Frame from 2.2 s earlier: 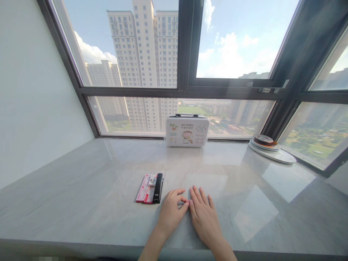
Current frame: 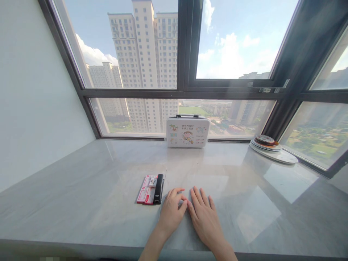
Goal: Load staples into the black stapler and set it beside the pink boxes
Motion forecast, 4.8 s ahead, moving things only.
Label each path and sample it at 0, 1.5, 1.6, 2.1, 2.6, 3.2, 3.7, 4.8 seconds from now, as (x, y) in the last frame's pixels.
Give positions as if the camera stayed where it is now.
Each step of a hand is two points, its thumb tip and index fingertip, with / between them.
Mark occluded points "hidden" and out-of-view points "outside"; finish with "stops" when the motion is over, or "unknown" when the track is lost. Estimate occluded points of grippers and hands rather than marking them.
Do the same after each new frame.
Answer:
black stapler: (158, 189) (177, 188) (185, 193) (192, 191) stops
pink staple box: (150, 196) (150, 196) (150, 196) (150, 196) (154, 201) (196, 211) (187, 213) (192, 214)
left hand: (184, 201)/(188, 203) (180, 222)/(183, 213) (183, 217)/(184, 205) (183, 211)/(180, 193) (158, 212)/(158, 200) (184, 218)/(186, 204) (182, 218)/(186, 202) (176, 198)/(174, 189)
right hand: (189, 205)/(190, 191) (179, 191)/(174, 181) (186, 195)/(180, 185) (208, 178)/(205, 177) (206, 209)/(204, 210) (203, 204)/(207, 212) (194, 211)/(190, 212) (191, 212)/(190, 208)

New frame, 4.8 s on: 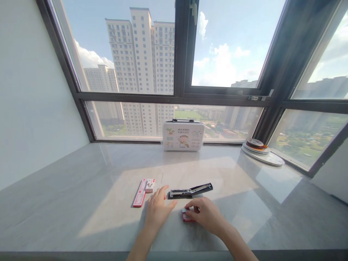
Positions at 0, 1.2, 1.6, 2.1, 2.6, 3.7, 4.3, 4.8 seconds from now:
black stapler: (190, 192) (191, 195) (192, 195) (182, 196) (195, 196) (188, 200) stops
pink staple box: (188, 215) (188, 214) (188, 214) (188, 214) (194, 216) (183, 211) stops
pink staple box: (139, 199) (139, 199) (139, 199) (139, 199) (139, 199) (141, 197) (178, 203) (183, 205)
left hand: (173, 200)/(171, 192) (176, 205)/(176, 199) (177, 205)/(176, 199) (176, 205)/(175, 199) (184, 223)/(202, 216) (137, 202)/(144, 194) (176, 214)/(177, 197) (146, 186)/(151, 177)
right hand: (188, 213)/(187, 209) (183, 203)/(180, 200) (207, 189)/(205, 191) (183, 197)/(184, 192) (193, 192)/(197, 191) (192, 194)/(191, 194) (189, 199)/(188, 197) (189, 200)/(188, 198)

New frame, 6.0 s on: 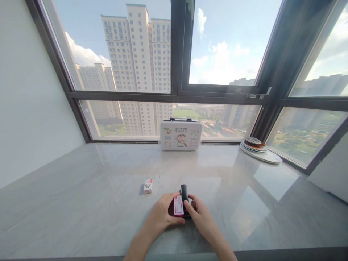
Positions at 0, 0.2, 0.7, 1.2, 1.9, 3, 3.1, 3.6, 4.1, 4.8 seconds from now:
black stapler: (185, 200) (186, 201) (187, 202) (198, 195) (228, 191) stops
pink staple box: (178, 215) (178, 215) (179, 217) (192, 210) (224, 203) stops
pink staple box: (178, 209) (178, 209) (179, 214) (192, 207) (224, 200) stops
pink staple box: (178, 206) (178, 206) (179, 205) (191, 200) (222, 194) stops
small white box: (148, 186) (149, 185) (172, 192) (188, 187) (217, 182) stops
left hand: (187, 228)/(182, 195) (154, 187)/(157, 187) (172, 188)/(168, 200) (189, 185)/(185, 200) (215, 189)/(213, 185) (175, 201)/(170, 187) (174, 200)/(170, 187) (173, 202)/(170, 189) stops
right hand: (188, 200)/(186, 197) (189, 211)/(192, 197) (183, 224)/(182, 204) (195, 214)/(193, 203) (231, 206)/(229, 194) (184, 203)/(184, 189) (184, 203)/(184, 189) unknown

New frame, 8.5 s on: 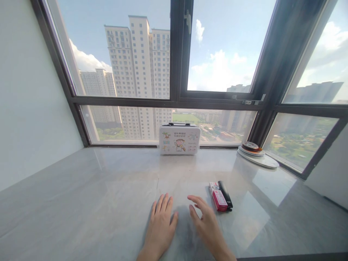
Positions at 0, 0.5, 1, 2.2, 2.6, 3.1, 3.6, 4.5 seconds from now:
black stapler: (225, 195) (223, 194) (184, 199) (195, 210) (202, 211) (180, 205) (190, 202) (190, 200)
pink staple box: (221, 209) (221, 209) hidden (165, 208) (173, 210) (180, 226) (182, 225) (176, 221)
pink staple box: (221, 206) (221, 206) hidden (156, 196) stops
pink staple box: (220, 199) (220, 199) (177, 202) (140, 219) (143, 215) stops
small white box: (214, 186) (214, 186) (178, 188) stops
left hand: (176, 212)/(174, 198) (176, 212)/(174, 199) (176, 199)/(171, 192) (166, 202)/(165, 194) (174, 213)/(172, 204) (182, 228)/(180, 211) (178, 232)/(175, 214) (174, 228)/(174, 217)
right hand: (194, 205)/(188, 198) (224, 191)/(224, 195) (187, 194)/(186, 200) (194, 213)/(196, 214) (204, 215)/(201, 207) (178, 206)/(174, 199) (214, 196)/(211, 199) (176, 202)/(174, 206)

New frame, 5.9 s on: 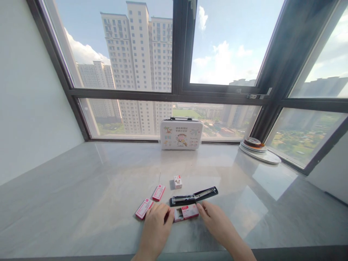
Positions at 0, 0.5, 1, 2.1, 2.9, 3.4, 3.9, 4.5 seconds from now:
black stapler: (194, 198) (195, 197) (183, 196) (188, 196) (198, 198) (185, 198) (158, 199) (151, 198)
pink staple box: (158, 192) (158, 192) (158, 192) (159, 192) (169, 182) (168, 187) (145, 187) (140, 187)
pink staple box: (144, 209) (144, 209) (144, 209) (154, 209) hidden hidden hidden (142, 206)
small white box: (178, 182) (178, 182) (178, 182) (178, 182) (181, 180) (178, 188) (153, 188) (145, 188)
left hand: (173, 209)/(172, 219) (180, 209)/(181, 204) (182, 210)/(182, 209) (158, 209)/(159, 189) (181, 190)/(182, 178) (176, 199)/(177, 188) (150, 200)/(154, 188) (135, 198)/(144, 187)
right hand: (198, 205)/(201, 217) (212, 194)/(211, 188) (179, 199)/(181, 193) (186, 199)/(187, 194) (197, 186)/(200, 199) (183, 188)/(181, 193) (157, 192)/(155, 190) (165, 189)/(165, 185)

